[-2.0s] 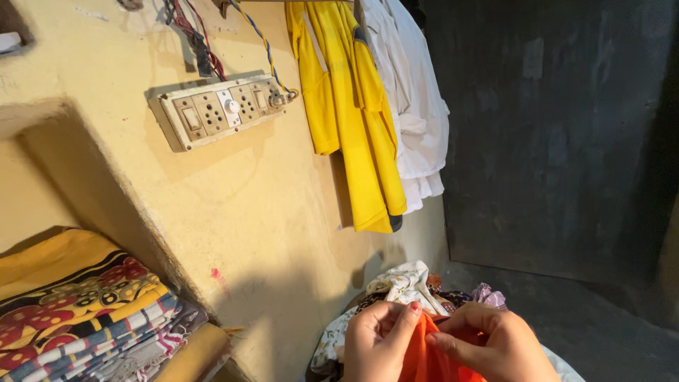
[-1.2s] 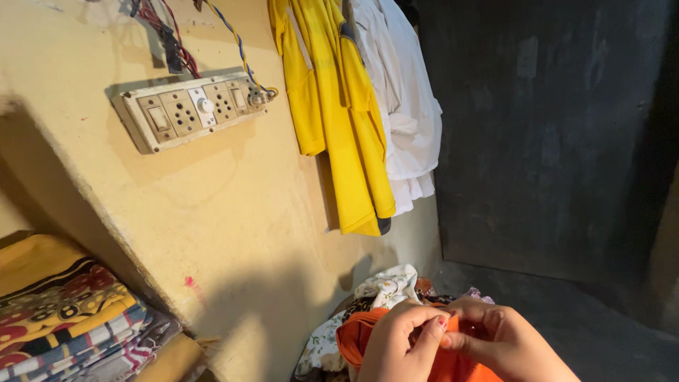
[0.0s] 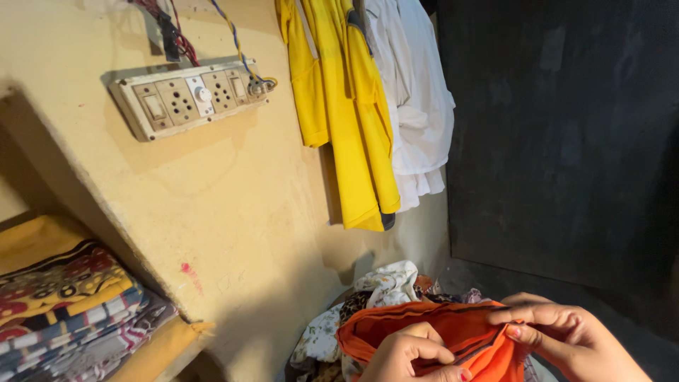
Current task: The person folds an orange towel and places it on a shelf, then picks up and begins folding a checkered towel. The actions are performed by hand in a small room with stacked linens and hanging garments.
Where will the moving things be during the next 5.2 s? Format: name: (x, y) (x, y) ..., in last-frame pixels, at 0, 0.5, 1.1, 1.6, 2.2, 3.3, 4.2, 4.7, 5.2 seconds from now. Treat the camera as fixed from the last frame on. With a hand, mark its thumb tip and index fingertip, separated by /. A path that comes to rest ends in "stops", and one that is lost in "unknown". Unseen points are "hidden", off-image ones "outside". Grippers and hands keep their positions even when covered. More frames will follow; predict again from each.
orange towel: (451, 337) (479, 377) outside (569, 355) (520, 330) outside outside outside outside
left hand: (461, 375)/(453, 368) (449, 362)/(441, 366) outside outside (335, 346)/(317, 316) (220, 375)/(234, 353) outside outside outside
right hand: (512, 330)/(494, 321) (536, 327)/(518, 317) (554, 239)/(531, 233) (653, 163)/(632, 158) (654, 176)/(629, 172) outside/(648, 265) (545, 368)/(516, 352) (555, 304)/(533, 296) (607, 303)/(581, 298)

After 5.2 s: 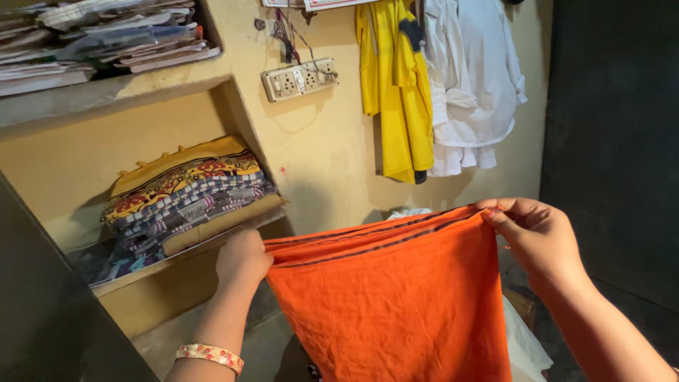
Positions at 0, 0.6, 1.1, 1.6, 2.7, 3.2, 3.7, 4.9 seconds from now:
orange towel: (398, 302) (338, 293) (358, 309) (369, 300) (385, 320) (400, 315) (423, 333) (389, 295)
left hand: (265, 259)/(259, 250) (212, 189)/(214, 189) (204, 227)/(224, 223) (247, 238)/(247, 225) (216, 269)/(233, 262) (282, 264)/(286, 278) (413, 273)/(409, 273) (336, 243)/(338, 216)
right hand: (490, 213)/(480, 210) (460, 218)/(449, 215) (449, 218)/(442, 210) (463, 216)/(463, 205) (534, 228)/(526, 205) (489, 252)/(465, 246) (418, 296)/(402, 276) (442, 217)/(438, 220)

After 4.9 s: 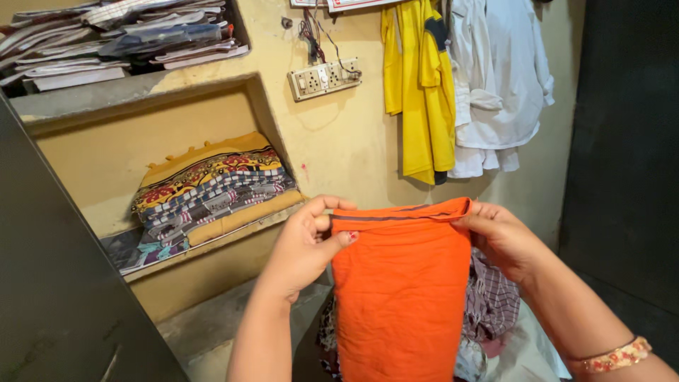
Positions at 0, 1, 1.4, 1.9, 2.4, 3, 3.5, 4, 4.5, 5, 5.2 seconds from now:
orange towel: (401, 292) (382, 313) (374, 309) (343, 290) (343, 266) (341, 253) (375, 223) (372, 212) (359, 204) (362, 204) (365, 208)
left hand: (350, 239)/(352, 213) (376, 274)/(360, 206) (337, 240)/(361, 228) (306, 201)/(311, 192) (289, 186)/(303, 165) (293, 144)/(292, 139) (301, 118)/(299, 111) (336, 100)/(329, 97) (331, 88)/(328, 76) (336, 83)/(335, 73) (337, 88)/(336, 77)
right hand: (455, 217)/(451, 220) (386, 243)/(383, 208) (407, 308)/(400, 299) (370, 344)/(372, 334) (371, 319)/(379, 300) (394, 291)/(391, 278) (431, 263)/(427, 251) (380, 298)/(396, 268) (381, 235)/(382, 240) (399, 251)/(400, 249) (400, 245)/(398, 235)

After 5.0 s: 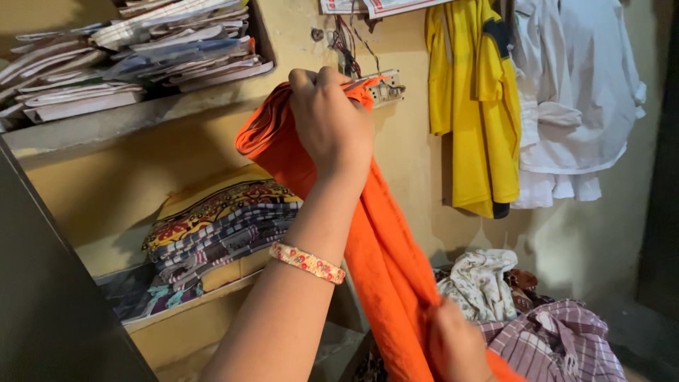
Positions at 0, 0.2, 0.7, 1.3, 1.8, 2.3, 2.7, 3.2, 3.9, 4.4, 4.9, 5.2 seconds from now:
orange towel: (384, 255) (387, 258) (402, 251) (361, 243) (409, 277) (497, 283) (522, 285) (509, 308) (502, 313) (530, 343) (540, 344) (536, 347)
left hand: (344, 97)/(342, 83) (346, 103)/(343, 89) (367, 98)/(366, 77) (364, 82)/(359, 80) (302, 164)/(298, 166) (349, 188)/(345, 192) (373, 191)/(378, 189) (364, 246)/(372, 242) (388, 289)/(397, 288) (489, 338)/(484, 314) (521, 337)/(512, 312) (528, 351)/(519, 324)
right hand: (434, 309)/(435, 305) (434, 299)/(430, 284) (365, 344)/(411, 299) (366, 352)/(374, 323) (514, 334)/(510, 337) (595, 304)/(601, 292) (630, 323)/(637, 320) (569, 376)/(568, 359) (501, 329)/(508, 311) (531, 371)/(566, 349) (637, 364)/(638, 339) (624, 358)/(628, 351)

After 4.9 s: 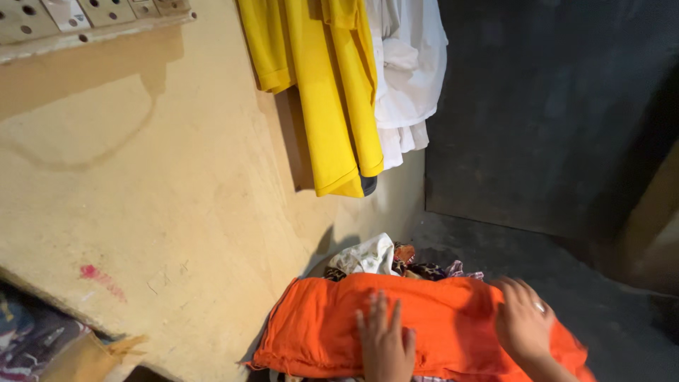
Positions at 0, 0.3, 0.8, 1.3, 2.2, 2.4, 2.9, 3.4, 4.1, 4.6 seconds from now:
orange towel: (424, 327) (415, 324) (436, 324) (438, 317) (412, 314) (410, 314) (410, 311) (382, 319) (417, 327) (410, 326)
left hand: (409, 331)/(392, 301) (415, 340)/(397, 307) (428, 324)/(400, 297) (530, 350)/(520, 347) (294, 315)/(295, 331) (279, 318)/(274, 326) (260, 288)/(266, 287) (251, 255)/(241, 236) (337, 322)/(324, 318) (332, 330)/(308, 319)
right hand: (501, 310)/(499, 285) (483, 302)/(481, 291) (524, 322)/(523, 312) (544, 288)/(557, 281) (430, 343)/(412, 307) (428, 344)/(411, 307) (425, 341)/(415, 306) (408, 321)/(392, 316) (417, 323)/(417, 308) (379, 273)/(374, 270)

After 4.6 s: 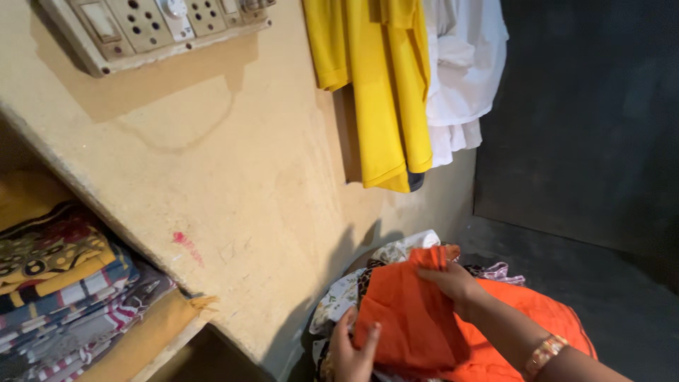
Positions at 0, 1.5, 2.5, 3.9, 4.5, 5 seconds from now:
orange towel: (451, 324) (456, 319) (433, 307) (489, 339) (482, 338) (480, 325)
left hand: (371, 323)/(348, 311) (375, 351)/(379, 336) (332, 278)/(323, 285) (455, 344)/(450, 315) (430, 327)/(417, 314) (427, 319)/(416, 298)
right hand: (419, 268)/(414, 265) (372, 275)/(382, 266) (404, 320)/(409, 291) (517, 308)/(512, 299) (457, 292)/(452, 285) (460, 265)/(457, 263)

